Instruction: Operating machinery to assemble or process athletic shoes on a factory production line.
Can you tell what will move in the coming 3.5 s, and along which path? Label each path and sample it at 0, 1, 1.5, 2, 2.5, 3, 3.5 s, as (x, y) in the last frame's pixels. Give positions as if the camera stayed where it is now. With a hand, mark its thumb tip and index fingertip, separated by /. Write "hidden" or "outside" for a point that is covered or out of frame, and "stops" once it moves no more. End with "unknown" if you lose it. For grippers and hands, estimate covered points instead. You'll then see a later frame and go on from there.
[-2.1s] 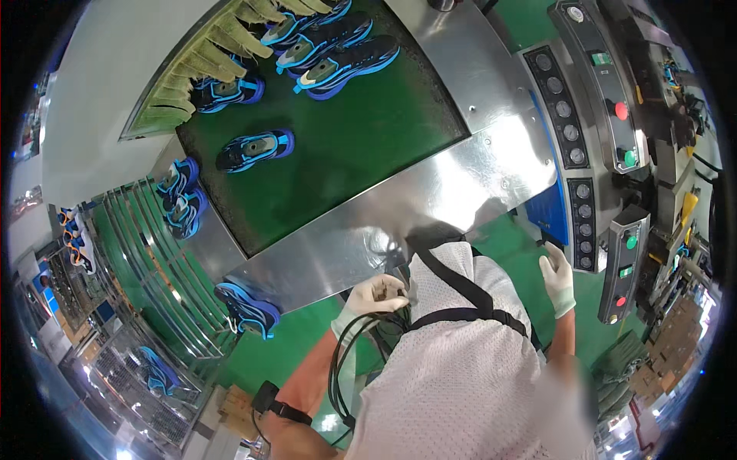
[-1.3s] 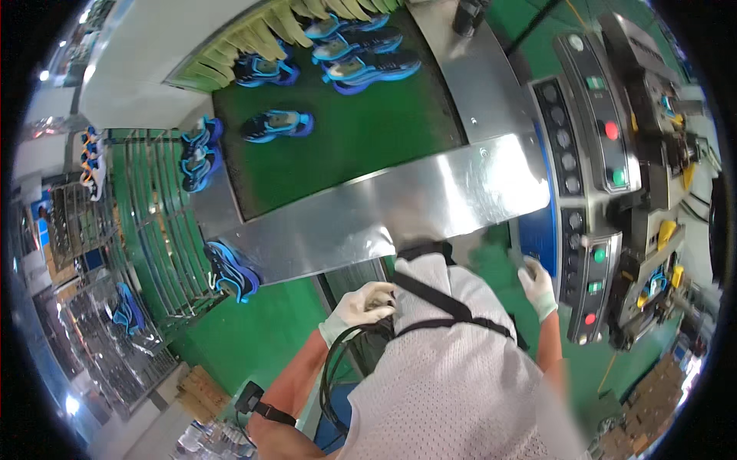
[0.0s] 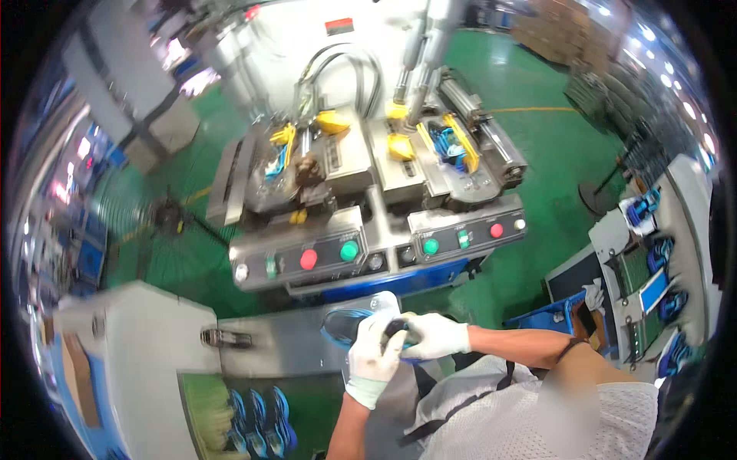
black and blue athletic shoe: (359, 329) (536, 194) (451, 150) (447, 139) (469, 123) stops
black and blue athletic shoe: (449, 147) (460, 138) (416, 299) (351, 346) (351, 354) (351, 354) hidden
black and blue athletic shoe: (282, 422) (282, 422) (282, 422) (282, 422) (290, 416) (326, 407) (364, 330)
left hand: (401, 338)/(390, 315) (450, 139)/(450, 146) (400, 332)/(383, 324) (381, 355)/(353, 365) (290, 393)/(274, 392) (323, 412)/(308, 416) (335, 331)/(321, 309)
right hand: (407, 353)/(402, 331) (549, 224)/(543, 218) (448, 156)/(460, 148) (448, 151)/(452, 130) (457, 258)/(443, 230) (427, 339)/(424, 314) (380, 302)/(357, 322)

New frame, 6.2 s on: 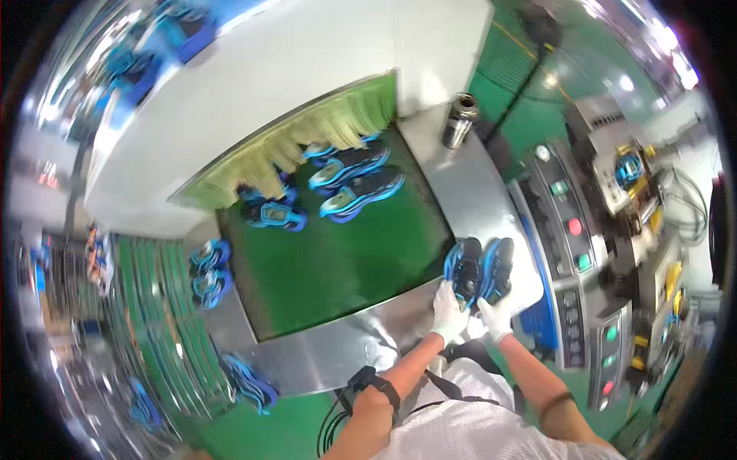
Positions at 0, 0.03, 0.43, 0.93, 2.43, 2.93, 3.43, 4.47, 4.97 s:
black and blue athletic shoe: (496, 274) (493, 272) (512, 321) outside outside outside hidden hidden hidden
black and blue athletic shoe: (464, 271) (460, 271) (490, 289) outside outside outside hidden hidden hidden
black and blue athletic shoe: (274, 215) (274, 215) (274, 215) (274, 215) (274, 215) (274, 215) (274, 215) (323, 262) (586, 349)
left hand: (466, 306)/(446, 281) (463, 305)/(445, 281) (473, 312)/(463, 295) (524, 458)/(529, 451) outside outside (516, 368)/(514, 358) (312, 250)/(310, 249) (593, 357)/(615, 338)
right hand: (490, 294)/(515, 280) (479, 295)/(506, 285) (511, 338)/(518, 336) outside outside outside (544, 420)/(554, 413) (461, 311)/(463, 297) (563, 362)/(567, 343)

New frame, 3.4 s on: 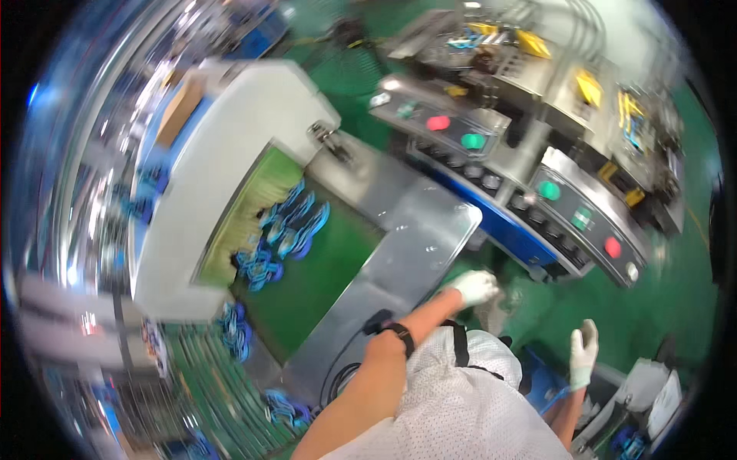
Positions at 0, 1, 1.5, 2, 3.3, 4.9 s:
black and blue athletic shoe: (634, 132) (634, 132) (634, 132) (609, 131) (420, 213) hidden
black and blue athletic shoe: (260, 271) (284, 286) (467, 220) (618, 279) (639, 146) (629, 125)
left hand: (495, 295)/(493, 288) (276, 282)/(277, 283) (481, 219)/(491, 182) (614, 154)/(595, 125) (418, 250)/(393, 235) (388, 197)/(390, 162)
right hand: (577, 334)/(587, 320) (377, 266)/(384, 257) (468, 250)/(482, 232) (605, 314)/(612, 299) (613, 153)/(621, 145) (422, 198)/(401, 206)

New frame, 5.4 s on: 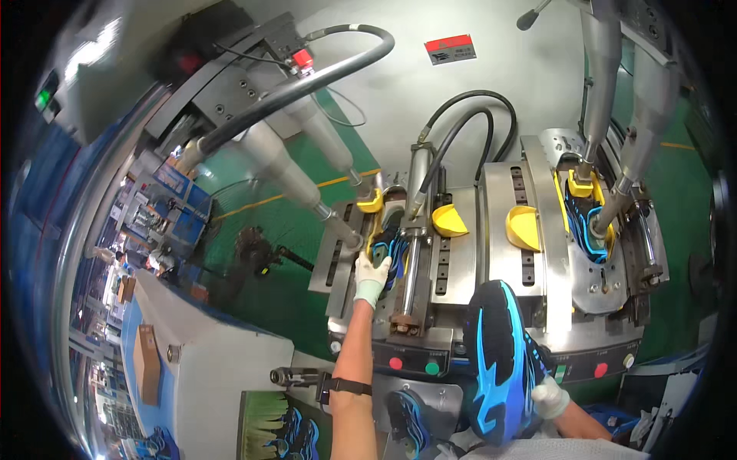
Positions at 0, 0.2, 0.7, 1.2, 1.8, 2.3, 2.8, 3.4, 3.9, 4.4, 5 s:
black and blue athletic shoe: (408, 422) (408, 422) (408, 422) (408, 422) (408, 422) (421, 411) (439, 441) hidden hidden hidden hidden
black and blue athletic shoe: (388, 245) (392, 238) (343, 302) (355, 440) (371, 442) (393, 428) (407, 436) hidden hidden hidden hidden
black and blue athletic shoe: (504, 362) (522, 350) (442, 323) (396, 253) (363, 276) (372, 253) stops
left hand: (389, 259)/(363, 248) (398, 252)/(372, 242) (357, 319)/(335, 308) (383, 446)/(363, 448) (401, 446)/(381, 449) (423, 441)/(395, 441) (418, 450)/(408, 441) unknown
right hand: (529, 394)/(512, 355) (547, 396)/(533, 345) (464, 341)/(458, 321) (403, 237)/(412, 230) (369, 312)/(380, 276) (434, 419)/(435, 396) (441, 451)/(446, 445) unknown

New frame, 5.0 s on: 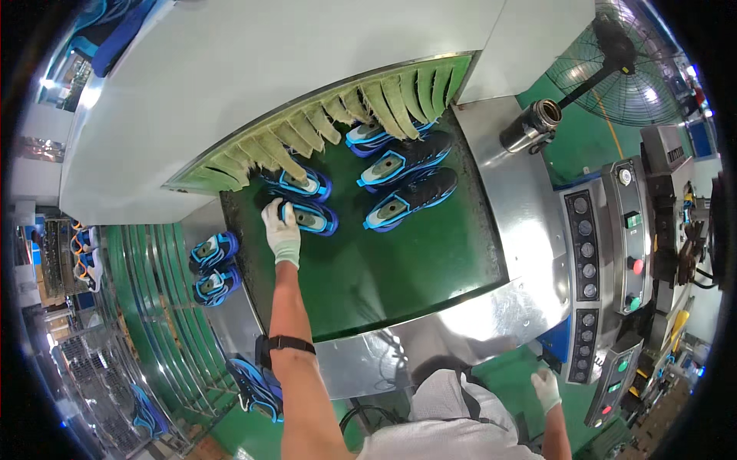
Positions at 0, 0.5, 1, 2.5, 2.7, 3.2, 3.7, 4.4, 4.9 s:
black and blue athletic shoe: (664, 361) (664, 361) (664, 361) (650, 342) (653, 350) (607, 361) (550, 286) (548, 298) (548, 298)
black and blue athletic shoe: (304, 216) (513, 334) (616, 425) (603, 439) (610, 428) (636, 334) (652, 342) (659, 352) (659, 352)
black and blue athletic shoe: (410, 199) (410, 199) (410, 199) (410, 199) (410, 199) (410, 199) (410, 199) (405, 213) (461, 276)
left hand: (290, 205)/(281, 199) (481, 324)/(481, 315) (644, 378)/(658, 365) (641, 343)/(655, 322) (653, 340)/(653, 334) (601, 346)/(599, 312) (523, 310)/(525, 285) (415, 204)/(407, 199) (460, 283)/(442, 257)
right hand: (533, 377)/(539, 370) (472, 348)/(479, 322) (592, 425)/(593, 411) (584, 449)/(581, 439) (599, 441)/(598, 433) (647, 335)/(646, 341) (654, 346)/(657, 344) (556, 361)/(577, 343) (552, 349)/(564, 333)

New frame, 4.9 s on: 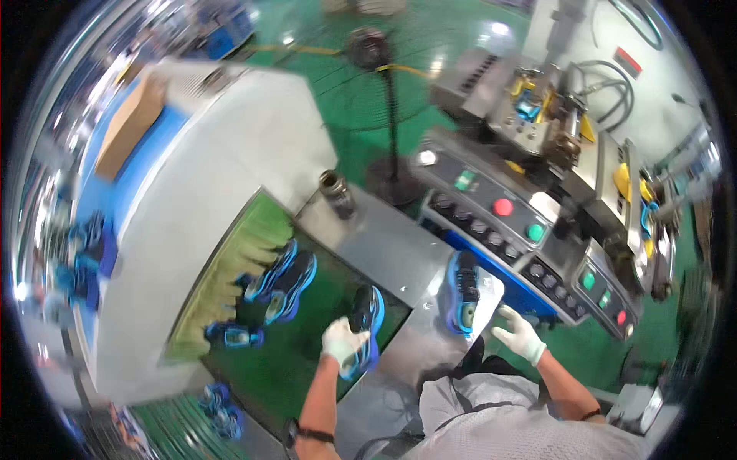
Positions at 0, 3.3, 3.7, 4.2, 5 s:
black and blue athletic shoe: (463, 293) (465, 291) (472, 299) (580, 417) hidden
black and blue athletic shoe: (529, 106) (411, 323) (415, 319) (583, 393) (625, 446)
black and blue athletic shoe: (363, 331) (526, 117) stops
left hand: (369, 335)/(349, 324) (425, 346)/(405, 334) (422, 340)/(400, 320) (555, 402)/(552, 392) (603, 439)/(618, 423)
right hand: (494, 331)/(503, 308) (471, 288)/(476, 264) (474, 310)/(489, 298) (571, 430)/(570, 428) unknown

